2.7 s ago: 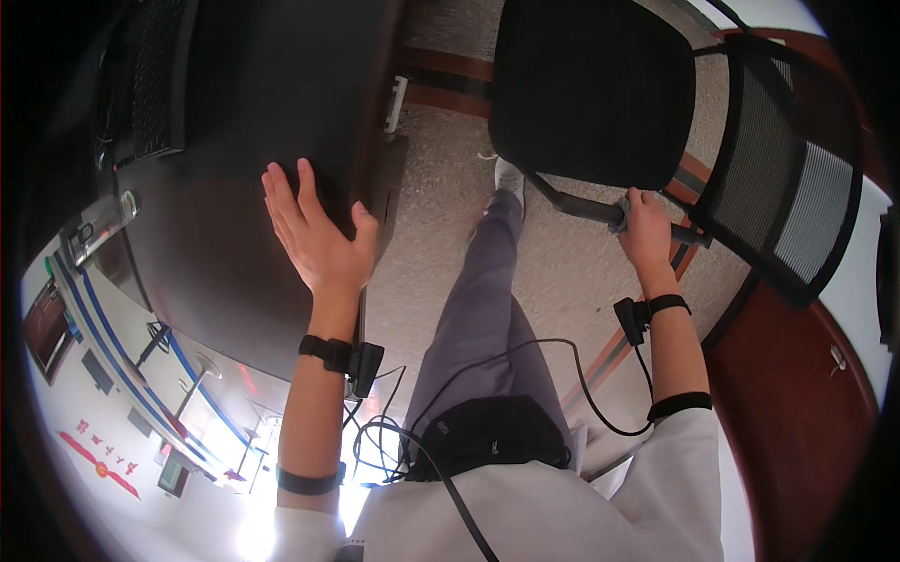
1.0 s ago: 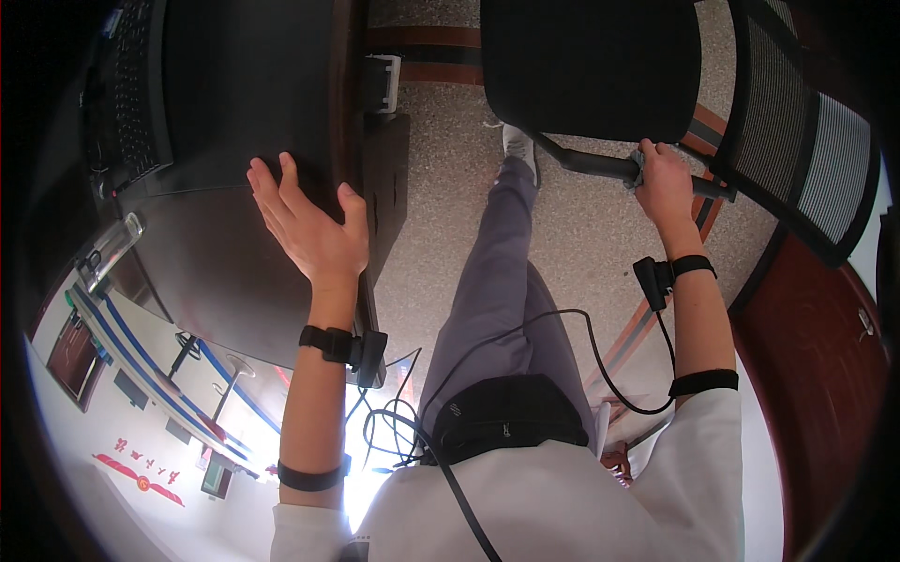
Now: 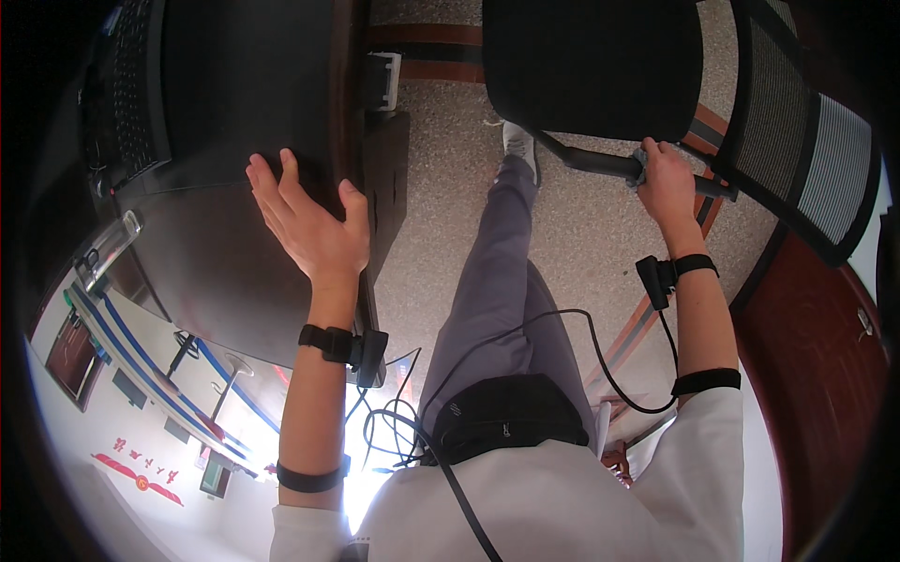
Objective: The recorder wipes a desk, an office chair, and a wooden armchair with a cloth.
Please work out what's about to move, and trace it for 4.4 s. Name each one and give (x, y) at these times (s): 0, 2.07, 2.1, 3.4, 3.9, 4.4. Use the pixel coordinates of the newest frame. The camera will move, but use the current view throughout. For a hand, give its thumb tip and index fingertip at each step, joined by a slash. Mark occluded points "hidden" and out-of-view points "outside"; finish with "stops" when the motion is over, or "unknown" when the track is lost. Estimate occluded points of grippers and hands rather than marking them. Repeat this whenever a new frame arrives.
gray cleaning cloth: hidden (638, 164) (637, 165) (638, 159) (605, 133) (620, 251)

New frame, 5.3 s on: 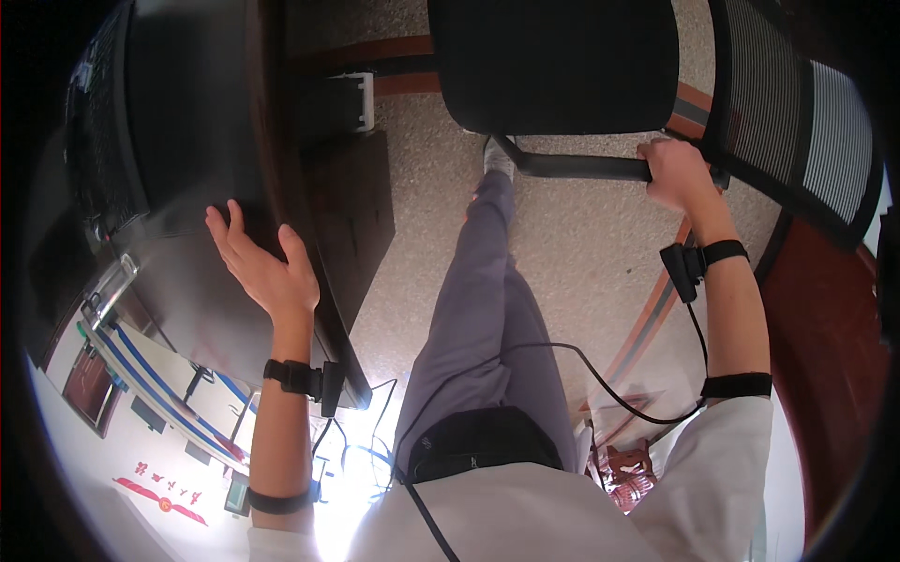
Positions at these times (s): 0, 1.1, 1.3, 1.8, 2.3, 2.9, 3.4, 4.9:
left hand: (282, 221)/(231, 199) (292, 240)/(235, 215) stops
right hand: (663, 180)/(652, 163) (644, 211)/(647, 185) (643, 215)/(646, 188) (645, 219)/(647, 195) (646, 212)/(648, 193) (645, 212)/(647, 188) (649, 217)/(649, 191) (631, 191)/(634, 177)

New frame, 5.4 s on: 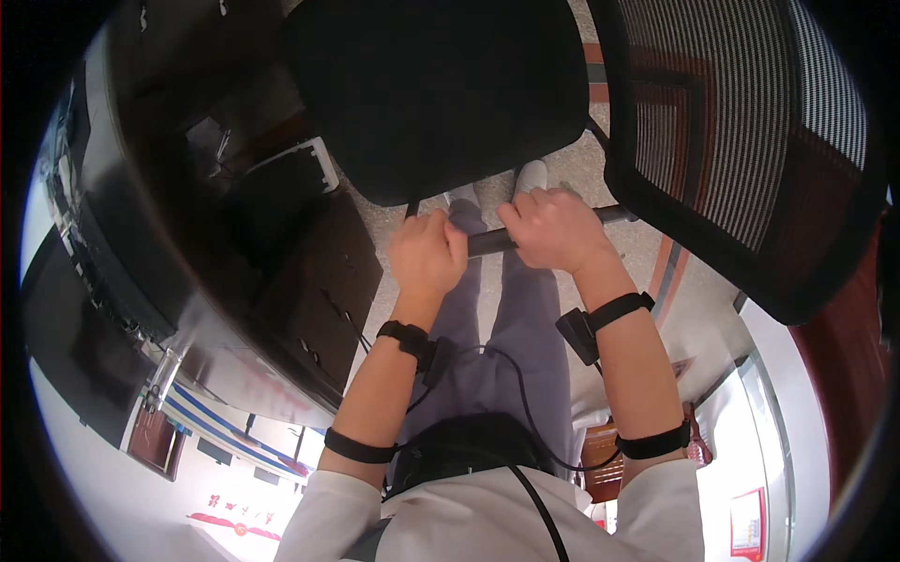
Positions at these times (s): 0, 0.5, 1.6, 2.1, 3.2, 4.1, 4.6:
gray cleaning cloth: hidden (581, 217) (598, 202) (527, 238) (607, 212) (591, 206) (587, 215)
right hand: (522, 225)/(521, 218) (545, 252)/(535, 217) (610, 215)/(604, 189) (520, 254)/(528, 232) (605, 214)/(616, 204) (585, 204)/(594, 202) (584, 200)/(588, 192)

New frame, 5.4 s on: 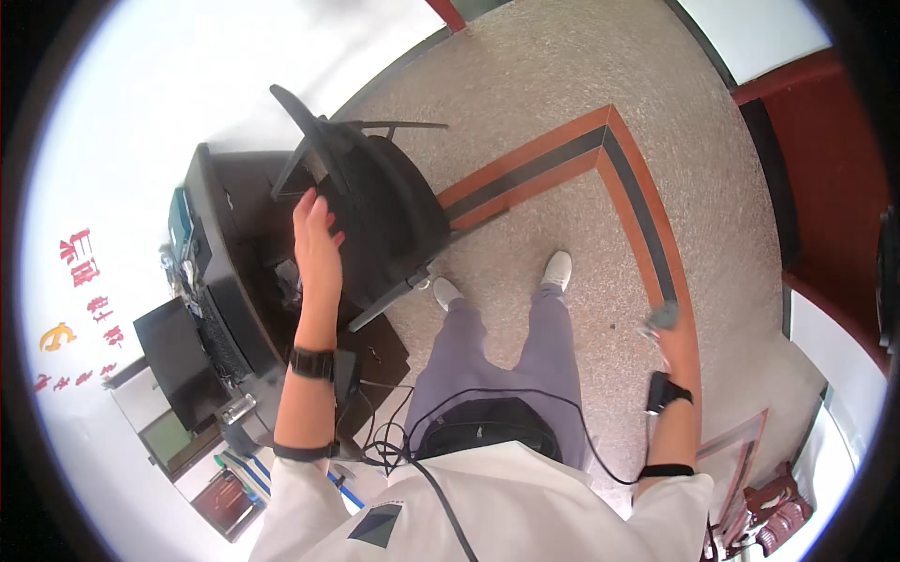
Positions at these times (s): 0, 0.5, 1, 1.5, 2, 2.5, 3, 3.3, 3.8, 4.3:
gray cleaning cloth: (661, 319) (634, 314) (422, 262) (358, 271) (410, 257) (490, 236) (413, 246) (417, 235) (423, 239) (429, 244)
left hand: (305, 210)/(306, 200) (347, 183)/(308, 167) (328, 196)/(303, 180) (326, 200)/(297, 186) (333, 204)/(303, 184) (341, 205)/(305, 182) (372, 232)/(321, 201) (396, 242)/(342, 207) (365, 210)/(354, 208) (342, 186)/(326, 200)
right hand: (646, 325)/(650, 309) (620, 326)/(619, 316) (424, 285)/(424, 256) (370, 313)/(369, 265) (421, 266)/(426, 251) (495, 249)/(496, 240) (424, 248)/(427, 240) (424, 238)/(430, 224) (365, 153)/(371, 147) (423, 230)/(427, 227)

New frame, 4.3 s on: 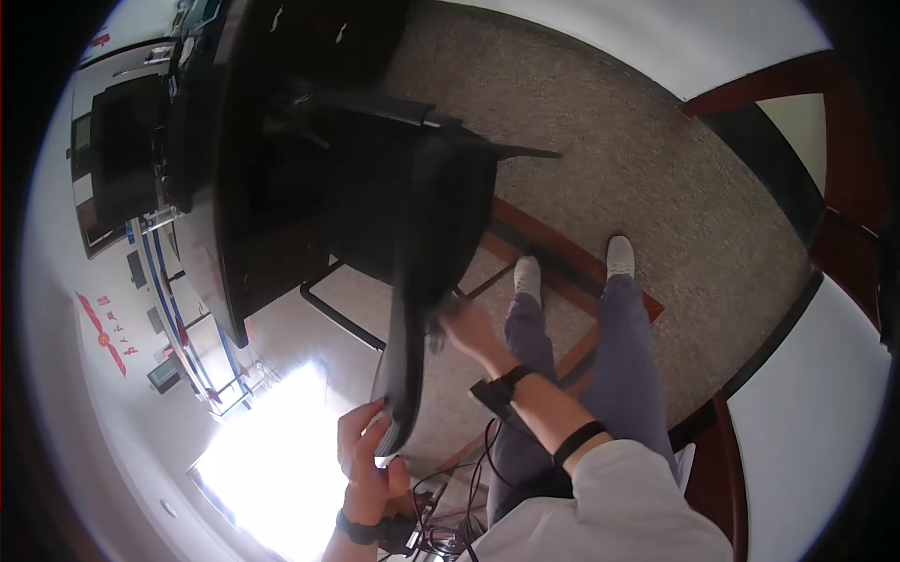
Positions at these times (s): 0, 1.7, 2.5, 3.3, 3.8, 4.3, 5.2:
gray cleaning cloth: (440, 323) (472, 152) (462, 311) (541, 328) (608, 341) (400, 332) hidden
left hand: (410, 449)/(386, 404) (422, 326)/(402, 284) (445, 311)/(428, 268) (392, 427)/(394, 420) (546, 516)/(552, 515) (518, 519)/(524, 515) (486, 484)/(494, 478)
right hand: (448, 310)/(454, 296) (470, 177)/(470, 144) (456, 334)/(453, 310) (765, 359)/(768, 359) (605, 351)/(596, 336) (395, 325)/(398, 329) (327, 367)/(331, 350)

